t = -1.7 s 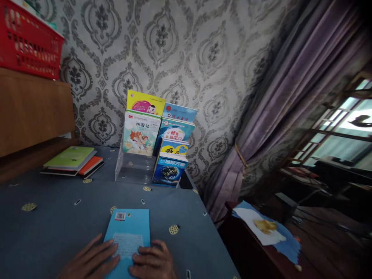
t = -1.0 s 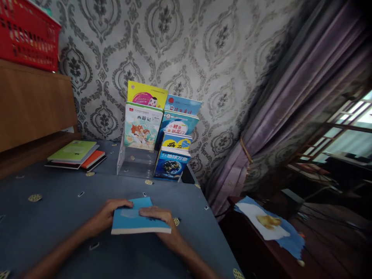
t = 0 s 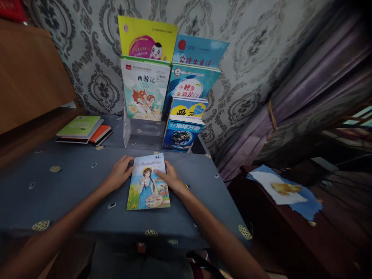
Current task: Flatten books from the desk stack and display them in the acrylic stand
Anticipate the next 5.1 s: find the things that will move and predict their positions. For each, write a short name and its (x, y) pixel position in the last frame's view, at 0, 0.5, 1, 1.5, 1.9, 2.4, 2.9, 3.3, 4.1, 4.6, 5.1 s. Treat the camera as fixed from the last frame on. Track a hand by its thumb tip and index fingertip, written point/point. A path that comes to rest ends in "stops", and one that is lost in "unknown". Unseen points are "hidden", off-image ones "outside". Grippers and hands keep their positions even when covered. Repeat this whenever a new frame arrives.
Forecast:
left hand: (134, 166)/(135, 162) (135, 168)/(139, 164) (132, 169)/(139, 164) (134, 168)/(139, 164) (135, 167)/(139, 164) (144, 163)/(149, 161) (144, 163)/(150, 161) (150, 163)/(153, 160) (155, 163)/(160, 159) (155, 167)/(164, 165) (159, 168)/(166, 166)
right hand: (153, 170)/(157, 164) (158, 168)/(157, 164) (133, 172)/(134, 160) (136, 172)/(138, 161) (141, 170)/(142, 161) (150, 171)/(150, 162) (165, 165)/(159, 159) (167, 164)/(160, 158) stops

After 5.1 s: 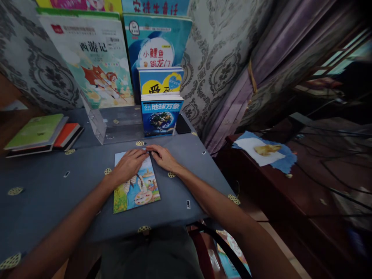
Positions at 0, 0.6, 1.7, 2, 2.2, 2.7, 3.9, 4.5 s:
blue paperback with a girl on the cover: (135, 179) (135, 179) (135, 179) (135, 177) (134, 171) (134, 165) stops
left hand: (143, 160)/(150, 156) (147, 169)/(153, 164) (156, 194)/(157, 176) (154, 206)/(157, 176) (153, 196)/(156, 171) (152, 188)/(156, 169) (144, 195)/(155, 186) (115, 205)/(129, 195)
right hand: (152, 153)/(144, 148) (151, 153)/(144, 152) (149, 156)/(144, 156) (149, 157)/(143, 156) (149, 155)/(143, 155) (147, 154)/(143, 154) (147, 157)/(142, 156) (147, 159)/(143, 157)

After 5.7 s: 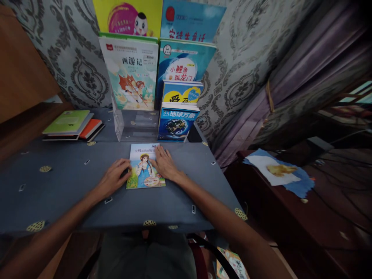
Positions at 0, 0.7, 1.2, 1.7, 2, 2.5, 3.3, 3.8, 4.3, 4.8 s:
blue paperback with a girl on the cover: (146, 165) (143, 164) (143, 145) (147, 143) (147, 142) (147, 142) (145, 144) (144, 144) stops
left hand: (131, 171)/(132, 171) (136, 161)/(135, 156) (137, 148)/(137, 137) (137, 147)/(139, 139) (140, 152)/(141, 147) (136, 143)/(142, 143) (126, 138)/(137, 138) (127, 140)/(137, 141) (141, 152)/(142, 146) (143, 155)/(144, 148)
right hand: (148, 159)/(152, 148) (146, 172)/(151, 157) (157, 155)/(159, 140) (162, 147)/(165, 135) (159, 153)/(160, 143) (158, 152)/(159, 144) (160, 152)/(158, 146) stops

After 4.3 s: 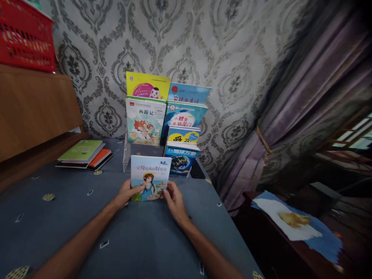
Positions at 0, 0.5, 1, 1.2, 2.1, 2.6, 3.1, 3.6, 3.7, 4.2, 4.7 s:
blue paperback with a girl on the cover: (149, 179) (150, 180) (152, 180) (151, 179) (131, 184) (129, 187) (129, 187) (128, 161) (129, 157) (137, 141) (135, 136)
right hand: (163, 188)/(161, 184) (163, 189)/(161, 183) (164, 190)/(161, 185) (163, 190)/(161, 186) (149, 200)/(144, 200) (149, 191)/(141, 189) (151, 187)/(143, 185) (149, 170)/(147, 161) (149, 167)/(147, 158) (151, 155)/(149, 149) (151, 146)/(149, 140)

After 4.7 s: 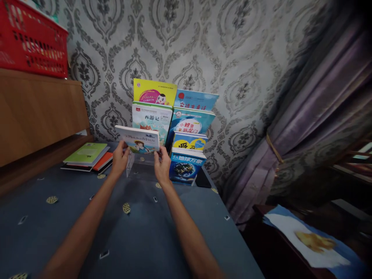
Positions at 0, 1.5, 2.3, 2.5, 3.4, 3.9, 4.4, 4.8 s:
lime green paperback: (86, 153) (86, 153) (86, 153) (86, 153) (86, 153) (85, 155) (83, 157) (84, 163)
left hand: (131, 147)/(129, 145) (131, 146)/(130, 146) (131, 145)/(132, 141) (127, 144)/(129, 141) (98, 157)/(97, 158) (95, 165)/(90, 167) (81, 170)/(86, 170) (94, 171)/(92, 171)
right hand: (155, 152)/(153, 146) (158, 154)/(156, 152) (157, 155)/(154, 150) (157, 155)/(154, 150) (150, 160)/(150, 154) (133, 180)/(126, 176) (134, 204)/(125, 205) (135, 206)/(127, 207)

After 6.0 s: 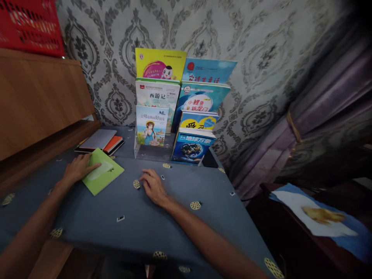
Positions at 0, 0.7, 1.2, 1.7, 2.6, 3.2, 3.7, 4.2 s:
lime green paperback: (101, 171) (110, 178) (138, 185) (181, 195) (190, 198) stops
left hand: (100, 162)/(91, 155) (102, 173)/(95, 169) (125, 184)/(120, 178) (158, 192)/(158, 190) (173, 188)/(178, 184) (173, 187)/(179, 183) (172, 186)/(175, 180) (169, 180)/(171, 172)
right hand: (145, 181)/(138, 181) (158, 181)/(151, 180) (181, 177)/(176, 176) (200, 178)/(195, 175) (184, 194)/(177, 183) (181, 198)/(176, 186) (181, 194)/(183, 180) (196, 194)/(198, 182)

